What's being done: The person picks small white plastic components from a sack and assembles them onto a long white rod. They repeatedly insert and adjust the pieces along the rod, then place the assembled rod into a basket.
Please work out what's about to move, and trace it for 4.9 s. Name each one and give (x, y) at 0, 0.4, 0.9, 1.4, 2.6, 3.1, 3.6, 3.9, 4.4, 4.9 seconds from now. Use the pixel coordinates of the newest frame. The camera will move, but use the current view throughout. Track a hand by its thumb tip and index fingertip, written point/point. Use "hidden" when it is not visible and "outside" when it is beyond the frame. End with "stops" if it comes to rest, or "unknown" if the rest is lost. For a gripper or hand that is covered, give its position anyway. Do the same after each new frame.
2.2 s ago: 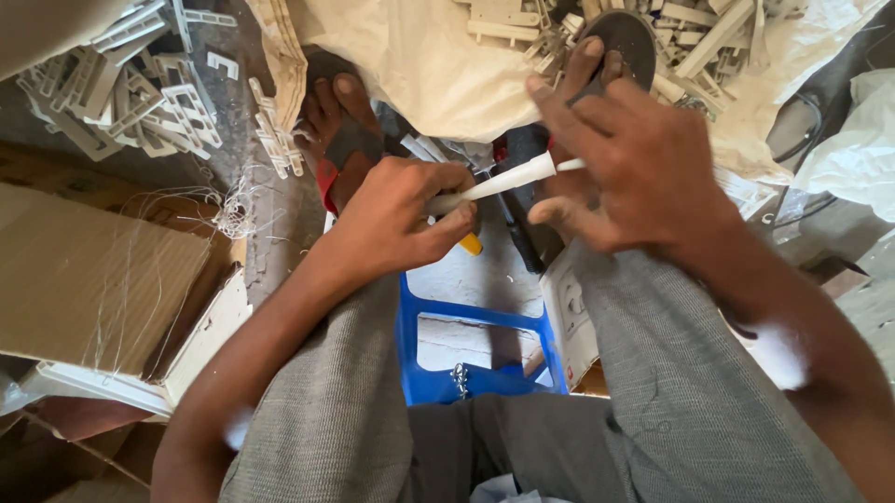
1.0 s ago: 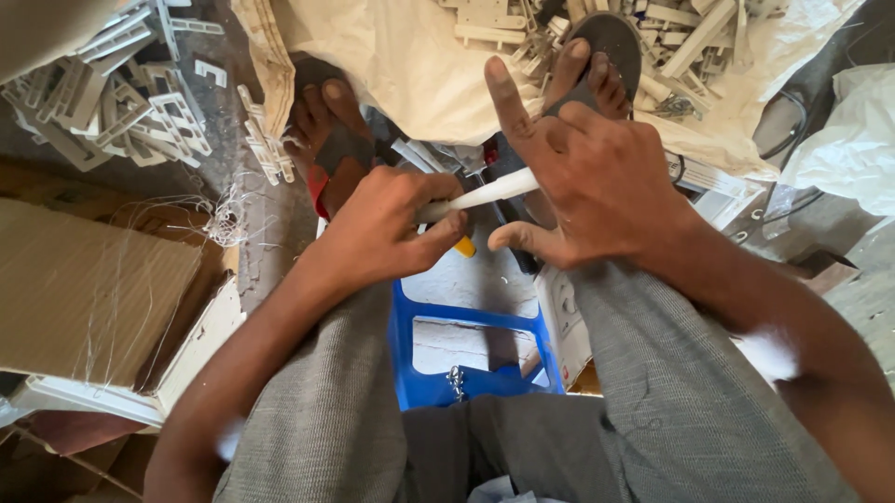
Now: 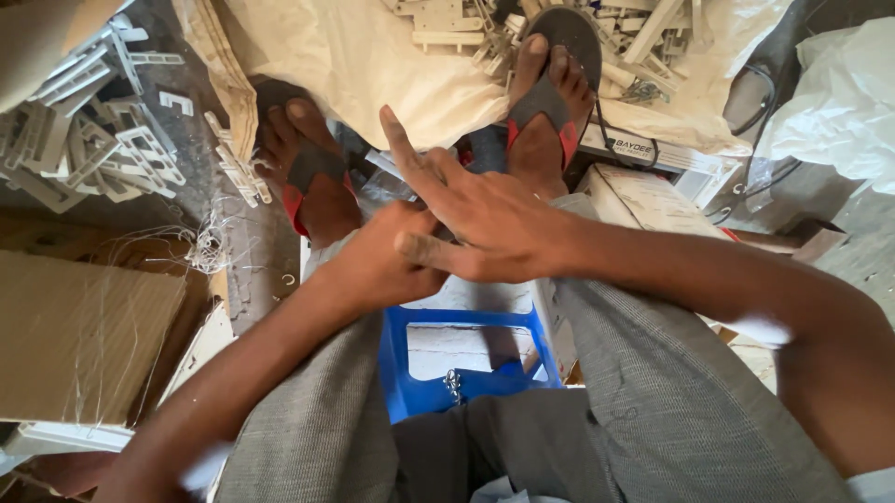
white tapered plastic tube: (466, 212) (493, 200) (461, 205) (422, 210) (383, 215) (383, 213) (382, 214) (387, 219) (412, 216) (423, 199)
cream tapered plastic tube: hidden hidden hidden hidden hidden hidden hidden (737, 26) (796, 25) (553, 203)
left hand: (439, 255)/(445, 241) (446, 232)/(454, 215) (445, 244)/(458, 226) (411, 229)/(401, 244) (375, 219)/(359, 245) (374, 216)/(357, 246) (374, 220)/(360, 245) (378, 226)/(356, 244) (402, 228)/(378, 241) (411, 209)/(393, 229)
right hand: (402, 253)/(394, 122) (457, 214)/(449, 47) (406, 280)/(382, 108) (627, 20)/(627, 5) outside unknown

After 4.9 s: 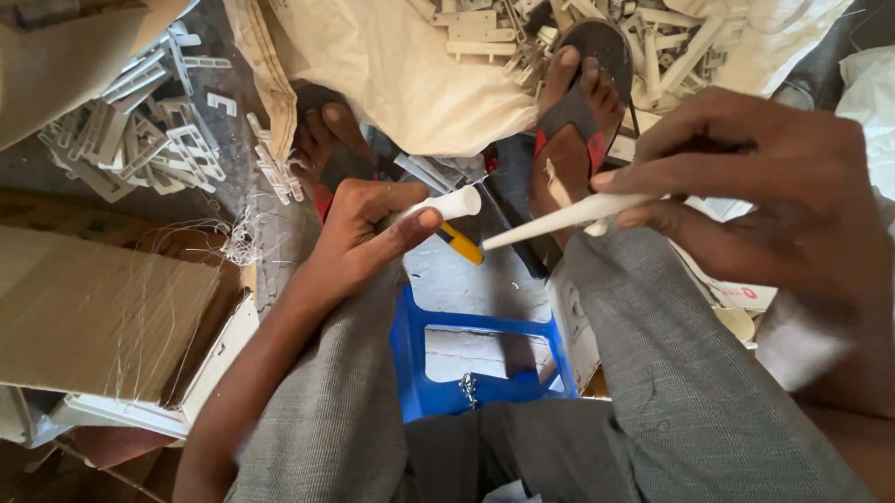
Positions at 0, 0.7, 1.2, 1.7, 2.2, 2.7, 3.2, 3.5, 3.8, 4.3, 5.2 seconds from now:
white tapered plastic tube: (445, 207) (450, 219) (450, 225) (405, 213) (398, 213) (397, 214) (399, 215) (416, 217) (438, 211) (442, 206) (426, 168)
cream tapered plastic tube: (573, 215) (560, 204) (498, 217) (436, 198) (425, 197) (426, 200) (429, 204) (450, 204) (479, 197) (482, 190) (464, 145)
white tapered plastic tube: hidden hidden hidden hidden hidden (705, 47) (696, 61) (683, 81) (664, 132) (635, 92) (521, 120)
curled translucent plastic strip: hidden hidden hidden hidden hidden hidden hidden (633, 30) (561, 165) (467, 151) (462, 131)
left hand: (432, 217)/(415, 235) (446, 228)/(424, 244) (441, 234)/(424, 247) (390, 220)/(388, 249) (390, 218)/(385, 245) (389, 220)/(386, 248) (391, 223)/(378, 251) (409, 224)/(385, 248) (423, 218)/(391, 245) (426, 211)/(399, 241) (418, 178)/(393, 222)
right hand: (622, 220)/(607, 174) (588, 221)/(581, 174) (500, 257)/(499, 189) unknown

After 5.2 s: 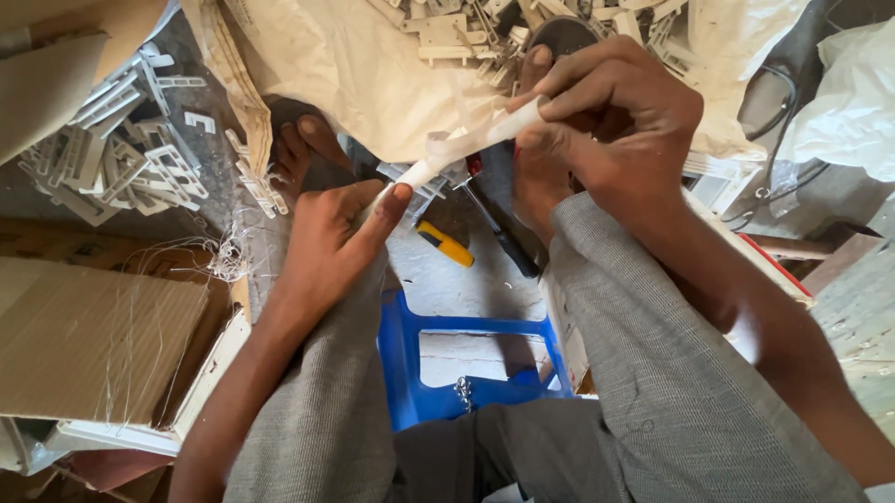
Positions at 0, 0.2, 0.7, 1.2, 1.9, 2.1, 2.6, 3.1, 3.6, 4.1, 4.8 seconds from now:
white tapered plastic tube: (408, 180) (410, 178) (428, 211) (431, 223) (420, 223) (423, 227) (425, 235) (425, 235) (424, 233) stops
cream tapered plastic tube: (445, 156) (446, 152) (470, 193) (474, 208) (457, 206) (459, 212) (475, 228) (465, 224) (469, 224) (515, 208) (503, 198)
white tapered plastic tube: (496, 131) (539, 91) (566, 88) (612, 147) (536, 173) (545, 170) (581, 209) (553, 208) (558, 201) (687, 152) (664, 132)
curled translucent plastic strip: (442, 142) (431, 113) hidden hidden hidden hidden hidden hidden hidden hidden hidden
left hand: (400, 191)/(379, 234) (399, 192)/(380, 235) (418, 219)/(406, 241) (418, 228)/(406, 254) (406, 230)/(382, 260) (406, 233)/(385, 262) (411, 242)/(392, 263) (409, 240)/(387, 261) (413, 242)/(398, 263) stops
right hand: (524, 129)/(549, 115) (563, 91)/(598, 84) (626, 75)/(650, 70) (690, 123)/(709, 102) (553, 187)/(590, 156) (562, 176)/(595, 152) (601, 218)/(640, 197) (574, 218)/(608, 193) (583, 217)/(579, 201) (542, 216)/(543, 192) (537, 208)/(542, 172)

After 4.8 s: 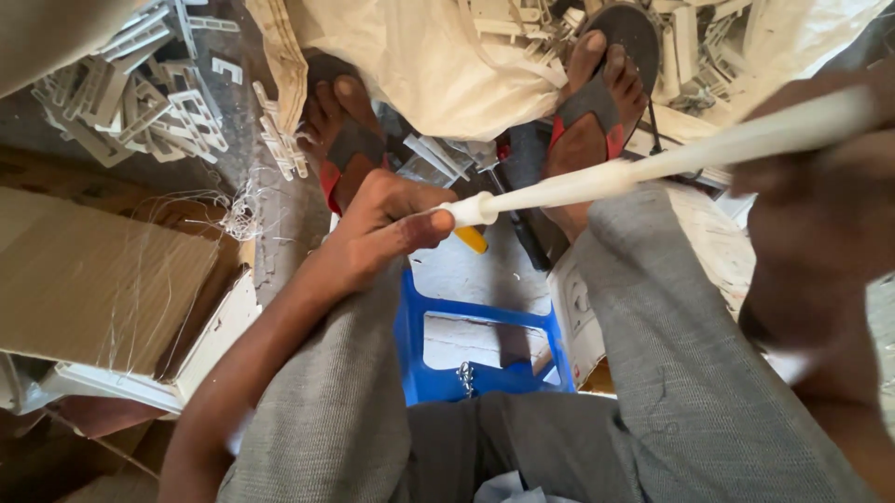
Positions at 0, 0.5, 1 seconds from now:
white tapered plastic tube: (467, 211) (443, 215) (405, 225)
cream tapered plastic tube: (562, 190) (479, 208) (437, 225)
white tapered plastic tube: (755, 138) (594, 178) (604, 223)
left hand: (450, 220)/(435, 245) (425, 224)/(406, 241) (407, 236)/(390, 240)
right hand: (600, 204)/(607, 167) (592, 214)/(602, 165) (636, 255)/(649, 237)

